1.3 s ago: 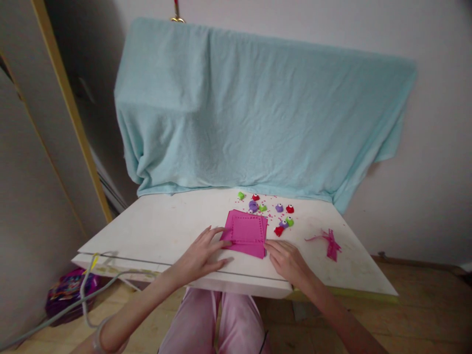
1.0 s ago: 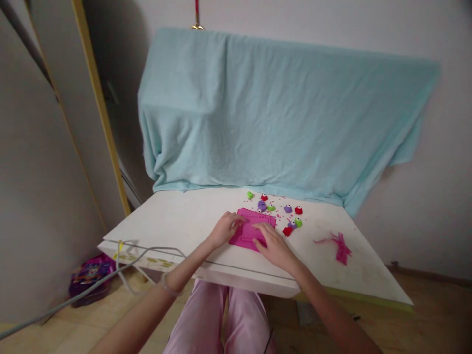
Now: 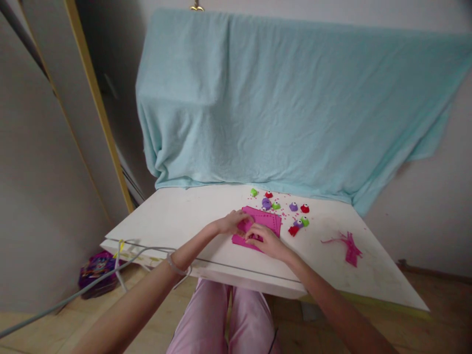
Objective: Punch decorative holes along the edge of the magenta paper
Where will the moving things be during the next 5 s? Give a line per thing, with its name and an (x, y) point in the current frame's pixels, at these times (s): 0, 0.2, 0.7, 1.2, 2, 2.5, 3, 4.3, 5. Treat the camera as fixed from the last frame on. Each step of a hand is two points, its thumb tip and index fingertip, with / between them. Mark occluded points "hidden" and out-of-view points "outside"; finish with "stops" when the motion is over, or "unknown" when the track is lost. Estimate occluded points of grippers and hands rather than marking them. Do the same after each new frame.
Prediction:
perforated magenta paper strip: hidden hidden (251, 240) (251, 243) (255, 242) (262, 248) (261, 245) (270, 250) (277, 244)
left hand: (246, 237)/(253, 224) (248, 237)/(252, 224) (246, 239)/(253, 224) (247, 240)/(252, 224) (249, 240)/(253, 223) (252, 243)/(252, 224) (256, 244)/(251, 223) stops
right hand: (247, 241)/(247, 241) (248, 242)/(248, 241) (254, 246)/(252, 240) (252, 244)/(252, 244) (256, 243)/(257, 242) (266, 251)/(262, 242) (264, 245)/(263, 244) (278, 251)/(272, 241) (287, 250)/(287, 251)

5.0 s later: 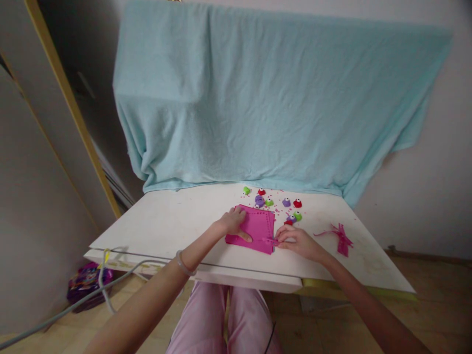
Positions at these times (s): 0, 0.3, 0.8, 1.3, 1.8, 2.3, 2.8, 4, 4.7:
perforated magenta paper strip: (270, 241) (290, 238) (350, 242) hidden hidden hidden hidden hidden hidden
left hand: (251, 242)/(245, 222) (250, 242)/(245, 222) (266, 245)/(261, 228) (250, 240)/(256, 237) (243, 240)/(247, 234) (247, 241)/(244, 241) (247, 238)/(245, 239) (248, 238)/(245, 238) (242, 245)/(255, 242)
right hand: (280, 246)/(280, 247) (298, 246)/(295, 245) (358, 236)/(358, 234) (314, 233)/(311, 218) (260, 240)/(259, 242) (259, 240)/(259, 239) (258, 237)/(262, 237) stops

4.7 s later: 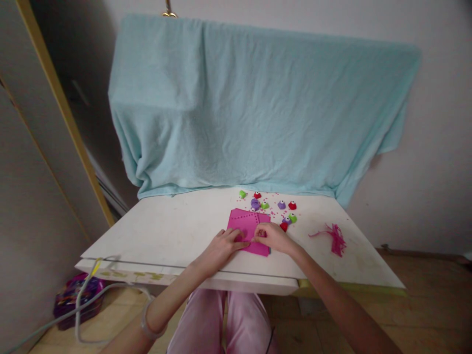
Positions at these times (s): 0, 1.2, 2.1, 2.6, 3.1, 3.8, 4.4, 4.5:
left hand: (239, 248)/(252, 244) (221, 254)/(239, 246) (217, 256)/(237, 246) (219, 255)/(238, 246) (238, 255)/(250, 243) (225, 258)/(238, 248) (229, 232)/(236, 233) (230, 232)/(237, 234)
right hand: (255, 238)/(257, 238) (252, 239)/(257, 238) (253, 253)/(243, 246) (271, 249)/(260, 243) (274, 250)/(263, 242) (274, 251)/(263, 244) (241, 246)/(241, 236) (239, 249)/(240, 240)

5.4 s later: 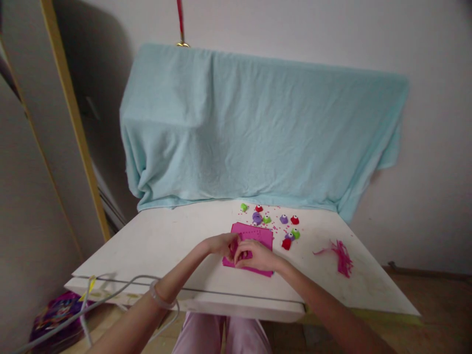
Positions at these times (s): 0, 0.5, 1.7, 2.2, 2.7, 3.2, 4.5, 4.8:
right hand: (236, 268)/(236, 264) (236, 267)/(236, 265) (239, 271)/(239, 268) (247, 272)/(242, 261) (249, 270)/(247, 267) (255, 273)/(248, 261) (251, 268)/(250, 263) (251, 268)/(250, 263)

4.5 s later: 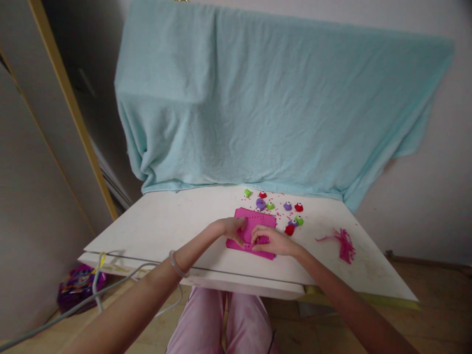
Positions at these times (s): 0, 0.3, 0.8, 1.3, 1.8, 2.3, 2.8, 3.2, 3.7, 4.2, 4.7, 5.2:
perforated magenta paper strip: (251, 246) (251, 246) (251, 246) (252, 246) (252, 246) (251, 247) (251, 247) (252, 246) (264, 245) stops
right hand: (254, 251)/(254, 247) (254, 251)/(253, 246) (254, 251)/(254, 247) (254, 250)/(254, 246) (254, 251)/(254, 246) (254, 251)/(253, 246) (254, 251)/(254, 246) (254, 251)/(253, 247) (269, 253)/(267, 249) (265, 247)/(260, 240) (262, 247)/(259, 243) (263, 249)/(261, 246)

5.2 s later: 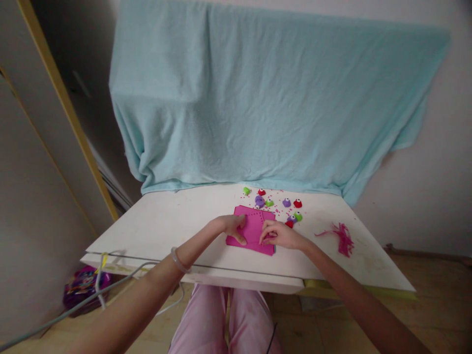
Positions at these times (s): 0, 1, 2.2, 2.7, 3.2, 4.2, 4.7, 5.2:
perforated magenta paper strip: (262, 239) (272, 241) (331, 229) (324, 228) stops
left hand: (244, 247)/(243, 228) (244, 246)/(242, 228) (253, 247)/(257, 243) (260, 242)/(260, 238) (260, 240)/(260, 239) (260, 255)/(262, 256) (297, 263)/(301, 262) (301, 227)/(305, 218)
right hand: (262, 245)/(260, 242) (272, 248)/(269, 246) (338, 228)/(340, 218) (278, 238)/(269, 232) (274, 239)/(262, 233) (273, 241)/(261, 232) (269, 245)/(261, 234) unknown

